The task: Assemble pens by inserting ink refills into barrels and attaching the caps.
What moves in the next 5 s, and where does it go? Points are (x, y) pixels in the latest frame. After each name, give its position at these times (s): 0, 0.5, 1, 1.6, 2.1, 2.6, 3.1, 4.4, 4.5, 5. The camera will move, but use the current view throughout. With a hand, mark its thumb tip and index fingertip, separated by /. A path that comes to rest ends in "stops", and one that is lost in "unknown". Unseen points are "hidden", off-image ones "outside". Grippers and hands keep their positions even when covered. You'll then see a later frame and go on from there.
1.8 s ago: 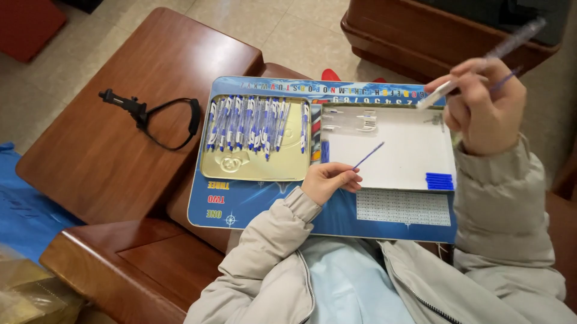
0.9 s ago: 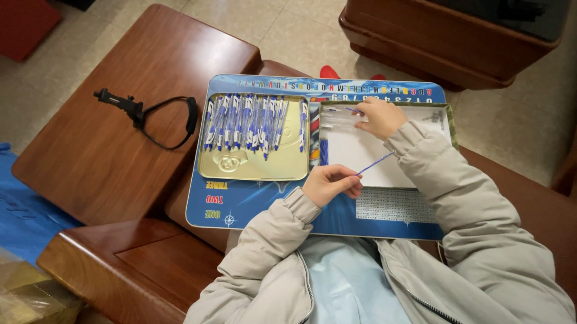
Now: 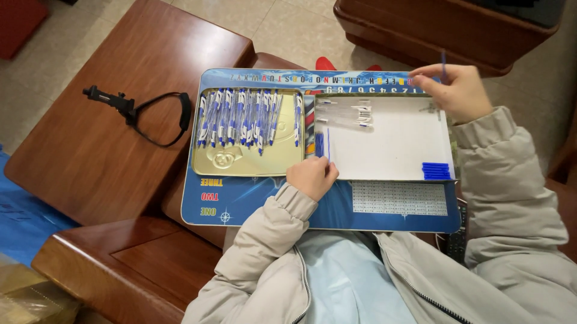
thin blue rod tool: (443, 66) (459, 71) (435, 94) (450, 93) (432, 105) (451, 83) (389, 181) (392, 160) (392, 164) (382, 162)
blue ink refill: (328, 146) (328, 148) (329, 150) (325, 157) (325, 157) (325, 157) hidden hidden hidden hidden
clear pen barrel with white clip: (262, 121) (262, 121) (262, 121) (262, 121) (262, 121) (259, 123) (338, 154) (345, 171) (344, 168) (351, 169)
blue pen plunger cap: (261, 152) (261, 152) (261, 152) hidden hidden hidden (308, 144) (340, 175) (339, 170) (359, 165)
left hand: (331, 164)/(320, 176) (337, 160)/(323, 166) (352, 170)/(332, 168) (283, 144)/(276, 141) (266, 144)/(258, 131) (261, 132)/(257, 124) (322, 145)/(323, 134) (357, 175)/(353, 162) (356, 173)/(353, 160) (360, 177)/(354, 164)
right hand: (413, 80)/(409, 80) (438, 88)/(438, 87) (429, 109)/(430, 104) (439, 103)/(440, 100) (429, 113)/(426, 109) (449, 88)/(439, 92) (366, 171)/(356, 160) (371, 158)/(353, 168) (369, 159)/(352, 167) (357, 164)/(354, 156)

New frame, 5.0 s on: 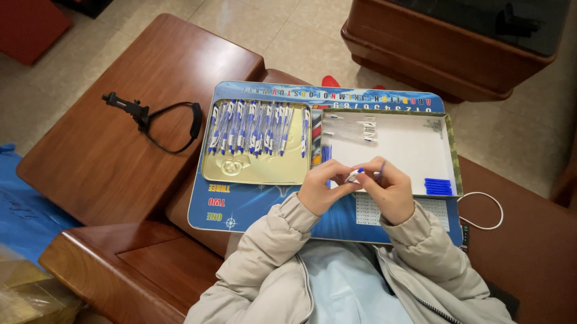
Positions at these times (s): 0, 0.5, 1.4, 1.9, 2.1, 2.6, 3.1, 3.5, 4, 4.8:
thin blue rod tool: (381, 171) (444, 157) (431, 169) (428, 161) (428, 155) (427, 137) (425, 110) (396, 105) (355, 122) (377, 119)
clear pen barrel with white clip: (352, 177) (354, 187) (356, 185) (343, 178) (353, 179) (366, 156) (411, 101) (376, 95) (350, 119) (348, 121)
blue pen plunger cap: (360, 170) (404, 167) (436, 179) stops
blue ink refill: hidden hidden hidden (342, 187) (355, 182) (364, 160) (372, 161) (370, 160) (376, 173) (348, 146)
left hand: (361, 185)/(356, 171) (365, 194)/(365, 181) (360, 194)/(362, 182) (344, 172)/(347, 165) (343, 169)/(342, 153) (357, 180)/(360, 178) (357, 185)/(361, 184) (356, 183)/(358, 179) (360, 194)/(363, 190) (344, 171)/(345, 174)
right hand: (358, 173)/(355, 164) (417, 158)/(409, 158) (425, 177)/(430, 179) (423, 164)/(427, 166) (390, 182)/(379, 175) (360, 164)/(359, 156) (399, 118)/(397, 114) (384, 111)/(379, 99) (355, 125)/(354, 121) (362, 127)/(357, 127)

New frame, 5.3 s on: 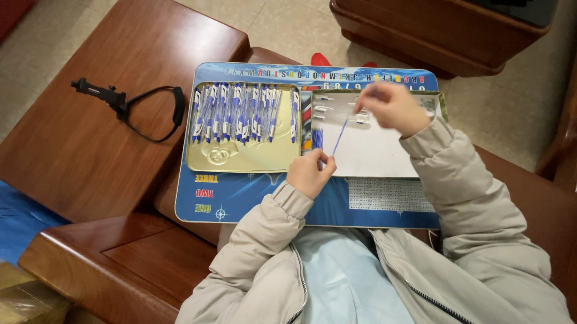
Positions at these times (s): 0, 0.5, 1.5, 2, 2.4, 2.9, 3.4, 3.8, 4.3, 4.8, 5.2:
thin blue rod tool: (376, 90) (333, 133) (441, 92) (431, 95) (408, 115) (384, 131) (360, 147) (383, 139) (366, 160) (378, 142) (368, 141)
blue ink refill: (340, 138) (323, 145) (320, 148) (320, 148) (320, 148) hidden hidden hidden hidden hidden hidden
clear pen barrel with white clip: hidden hidden hidden hidden (249, 113) (291, 129) (348, 149) (331, 139) (334, 150) (341, 159) (343, 153)
blue pen plunger cap: hidden hidden hidden hidden hidden hidden (358, 138) (339, 126) (312, 129) (339, 147) (350, 144)
left hand: (333, 158)/(325, 165) (328, 161)/(317, 167) (334, 157)/(322, 154) (265, 135)/(255, 131) (263, 133)/(255, 134) (302, 154)/(298, 155) (344, 159)/(352, 157) (328, 141)/(329, 133) (330, 143)/(325, 133) (347, 158)/(339, 143) (349, 160)/(341, 145)
right hand: (360, 103)/(356, 103) (331, 144)/(330, 144) (442, 97)/(440, 97) (420, 97)/(426, 102) (399, 124)/(400, 122) (377, 133)/(373, 115) (348, 151)/(353, 157) (365, 140)/(354, 143) (343, 150)/(337, 146) (359, 144)/(347, 152) (359, 149)/(352, 140)

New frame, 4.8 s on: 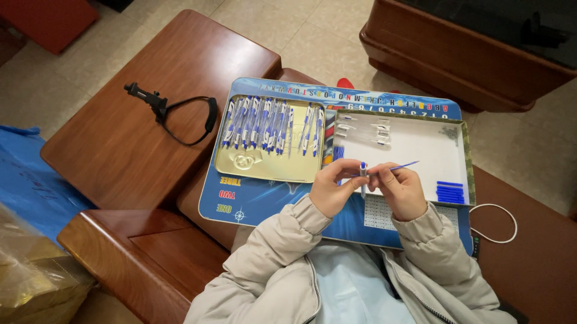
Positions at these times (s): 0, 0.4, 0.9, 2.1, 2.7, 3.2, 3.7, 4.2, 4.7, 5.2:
thin blue rod tool: (401, 167) (391, 165) (446, 164) (447, 170) (419, 183) (401, 169) (478, 122) (384, 137) (376, 118) (391, 129)
clear pen barrel with white clip: (363, 179) (366, 173) (368, 188) (363, 179) (392, 177) (389, 158) (478, 99) (366, 130) (363, 121) (362, 124)
blue pen plunger cap: (363, 166) (374, 164) (411, 171) (448, 184) stops
blue ink refill: (363, 186) hidden hidden hidden (387, 176) (386, 163) (380, 168) (383, 172) (384, 171) (359, 152)
left hand: (369, 179)/(363, 164) (371, 181)/(364, 166) (377, 193)/(376, 182) (365, 181)/(372, 177) (358, 170)/(361, 164) (369, 186)/(372, 180) (370, 188)/(372, 185) (372, 193)/(374, 188) (371, 192)/(375, 189) (359, 175)/(361, 173)
right hand: (382, 166)/(369, 173) (382, 171)/(376, 162) (418, 168)/(411, 166) (444, 174)/(448, 173) (408, 190)/(398, 174) (379, 168)/(378, 158) (447, 114)/(439, 115) (374, 145)/(378, 138) (370, 129)/(374, 124) (377, 139)/(369, 138)

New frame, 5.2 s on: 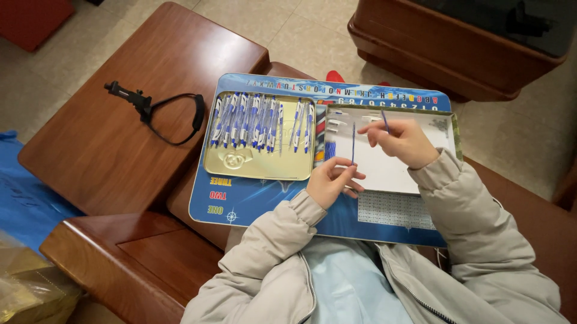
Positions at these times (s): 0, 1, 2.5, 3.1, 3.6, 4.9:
thin blue rod tool: (385, 121) (442, 117) (338, 159) (341, 162) (357, 155) (381, 186)
blue ink refill: (353, 145) (335, 157) (333, 164) (333, 164) (333, 164) hidden
clear pen barrel with white clip: hidden hidden hidden hidden (258, 120) (346, 162)
left hand: (353, 169)/(355, 166) (330, 166)/(323, 174) (299, 148)/(301, 147) (270, 143)/(259, 128) (269, 146)/(262, 141) (342, 155)/(340, 144)
right hand: (371, 132)/(363, 130) (439, 122)/(444, 130) (337, 165)/(334, 159) (340, 166)/(335, 162) (351, 159)/(347, 157) (359, 171)/(350, 160)

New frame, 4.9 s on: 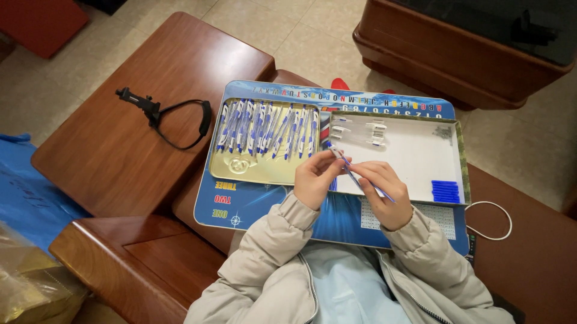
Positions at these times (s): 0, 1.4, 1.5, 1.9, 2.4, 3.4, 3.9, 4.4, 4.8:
thin blue rod tool: (382, 193) (428, 171) (426, 166) (438, 181) (441, 179) (382, 165) (432, 96) (366, 118) (364, 116)
clear pen barrel with white clip: (348, 168) (368, 195) (366, 193) (366, 194) (362, 189) (358, 154) (410, 70) (355, 119) (354, 120)
blue pen plunger cap: (328, 144) (401, 167) (414, 165) (441, 186) (441, 184) (441, 180) hidden hidden hidden
blue ink refill: (352, 176) hidden hidden hidden (360, 199) (358, 158) (368, 163) stops
left hand: (344, 161)/(342, 151) (374, 202)/(377, 192) (370, 202)/(373, 193) (369, 203)/(372, 196) (361, 192)/(369, 174) (354, 178)/(359, 172) (359, 185)/(363, 179) stops
right hand: (360, 177)/(351, 167) (402, 171)/(399, 164) (411, 172)/(408, 164) (433, 193)/(429, 192) (432, 186)/(434, 189) (358, 169)/(356, 160) (393, 99)/(390, 89) (366, 130)/(367, 123) (363, 132)/(365, 124)

